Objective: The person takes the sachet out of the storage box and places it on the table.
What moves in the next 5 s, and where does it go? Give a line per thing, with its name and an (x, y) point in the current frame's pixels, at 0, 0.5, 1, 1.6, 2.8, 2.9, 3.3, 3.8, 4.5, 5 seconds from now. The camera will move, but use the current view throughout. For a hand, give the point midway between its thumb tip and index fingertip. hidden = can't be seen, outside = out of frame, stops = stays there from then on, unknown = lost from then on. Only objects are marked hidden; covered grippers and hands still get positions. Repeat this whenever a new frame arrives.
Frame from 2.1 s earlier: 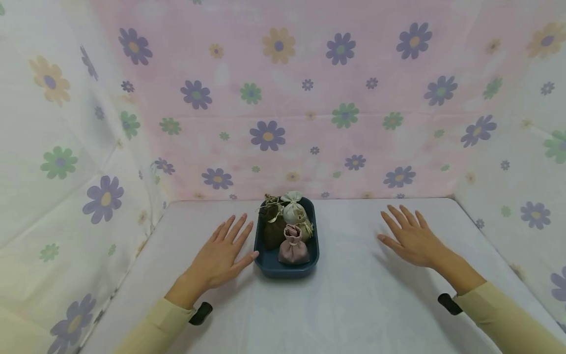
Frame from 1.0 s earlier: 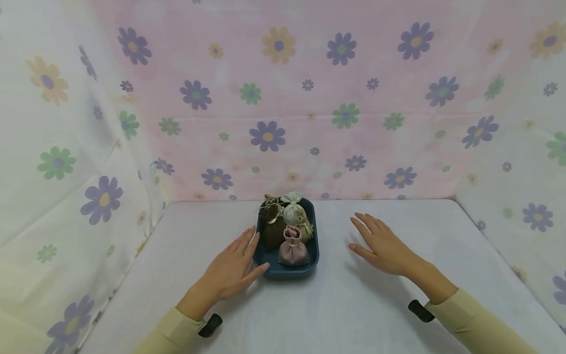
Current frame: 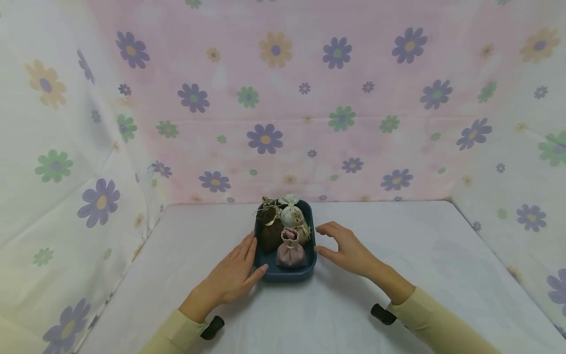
pink satin sachet: (291, 251) (291, 251) (289, 251) (289, 252) (298, 238) (299, 237) (316, 234) (336, 228) (341, 211) (336, 205)
right hand: (308, 239) (293, 243) (284, 246) (283, 247) (294, 232) (297, 231) (312, 227) (332, 220) (339, 203) (333, 198)

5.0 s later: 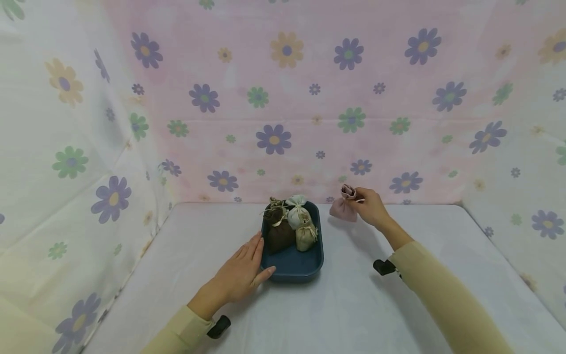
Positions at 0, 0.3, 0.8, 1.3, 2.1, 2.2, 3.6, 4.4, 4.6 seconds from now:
right hand: (341, 199) (338, 198) (339, 202) (346, 205) (354, 214) (353, 216) (318, 227) (303, 226) (301, 227)

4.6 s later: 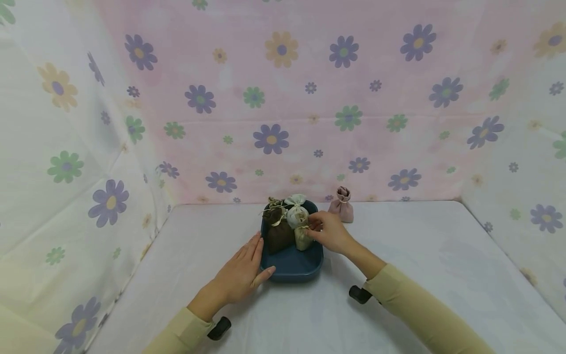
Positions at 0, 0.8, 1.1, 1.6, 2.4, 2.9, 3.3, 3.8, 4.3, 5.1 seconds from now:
khaki cloth sachet: (303, 236) (303, 236) (303, 235) (303, 233) (314, 226) (332, 220) (348, 215) (362, 210) stops
right hand: (300, 227) (297, 226) (298, 223) (301, 221) (312, 213) (330, 208) (347, 204) (362, 200) stops

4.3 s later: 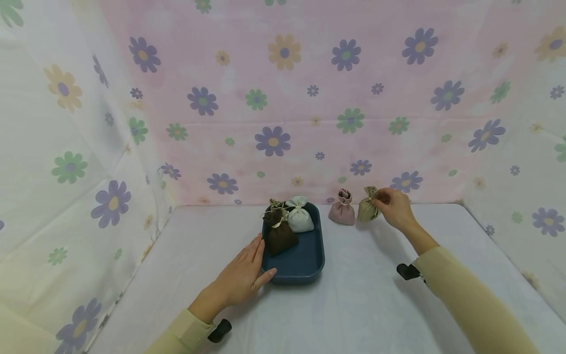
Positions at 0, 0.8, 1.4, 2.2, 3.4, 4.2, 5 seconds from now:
right hand: (368, 199) (367, 200) (364, 201) (367, 210) (322, 224) (298, 223) (283, 223)

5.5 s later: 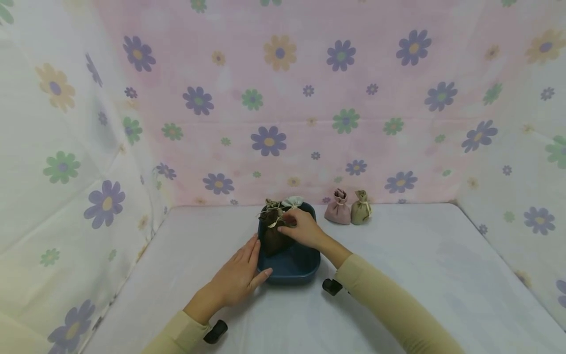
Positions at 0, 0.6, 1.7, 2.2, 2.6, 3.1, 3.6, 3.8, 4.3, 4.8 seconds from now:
dark brown sachet: (273, 235) (274, 235) (277, 238) (288, 229) (299, 221) (323, 218) (352, 220) (359, 220) (360, 225) (360, 226)
right hand: (274, 222) (271, 227) (273, 228) (285, 220) (297, 213) (321, 209) (351, 213) (358, 212) (359, 216) (362, 218)

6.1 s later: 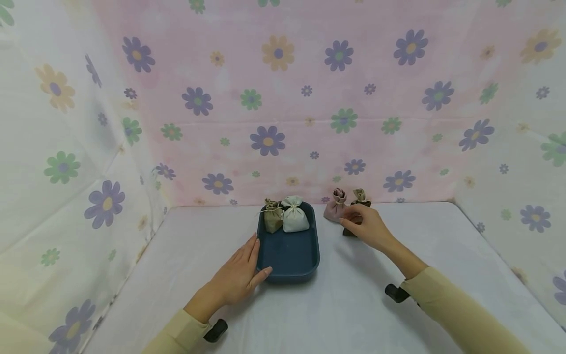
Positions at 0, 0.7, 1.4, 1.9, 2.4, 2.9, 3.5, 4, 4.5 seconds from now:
white cloth sachet: (295, 217) (295, 217) (293, 217) (294, 216) (294, 218) (297, 219) (302, 214) (313, 214) (328, 218)
right hand: (335, 218) (303, 214) (291, 207) (291, 207) (288, 214) (290, 217) (295, 206) (309, 206) (326, 211)

